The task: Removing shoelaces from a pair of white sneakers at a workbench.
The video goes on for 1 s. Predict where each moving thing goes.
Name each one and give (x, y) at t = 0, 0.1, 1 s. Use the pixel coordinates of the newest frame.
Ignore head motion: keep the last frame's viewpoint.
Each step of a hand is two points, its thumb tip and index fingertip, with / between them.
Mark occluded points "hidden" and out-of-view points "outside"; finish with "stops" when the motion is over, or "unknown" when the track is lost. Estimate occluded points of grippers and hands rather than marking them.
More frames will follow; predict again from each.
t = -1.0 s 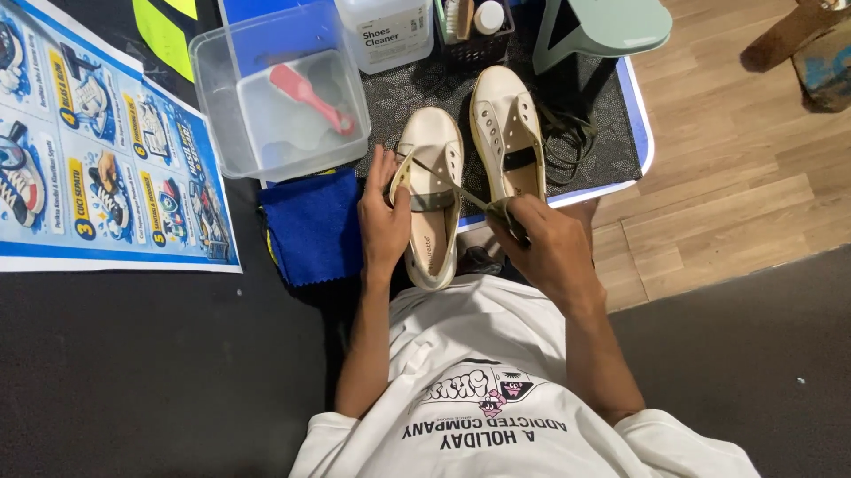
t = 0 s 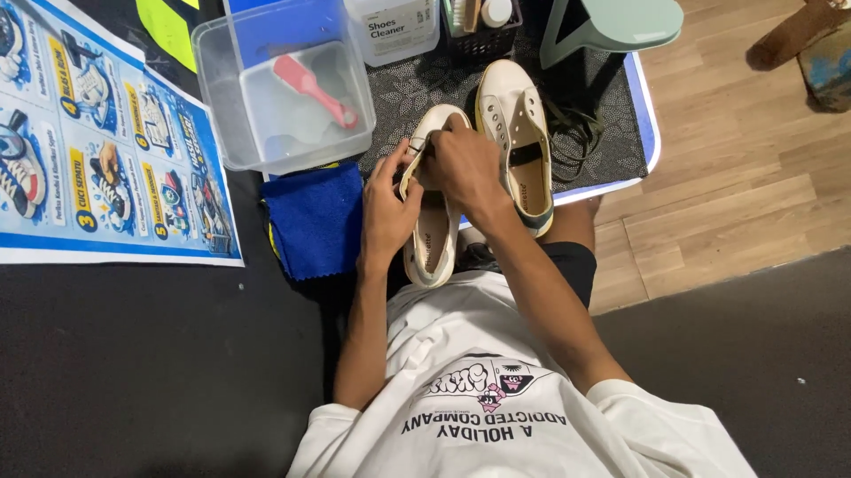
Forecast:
olive green shoelace: (420, 149) (422, 150) (529, 139)
right hand: (437, 164)/(436, 154) (443, 156)/(438, 148) (508, 150)/(506, 135)

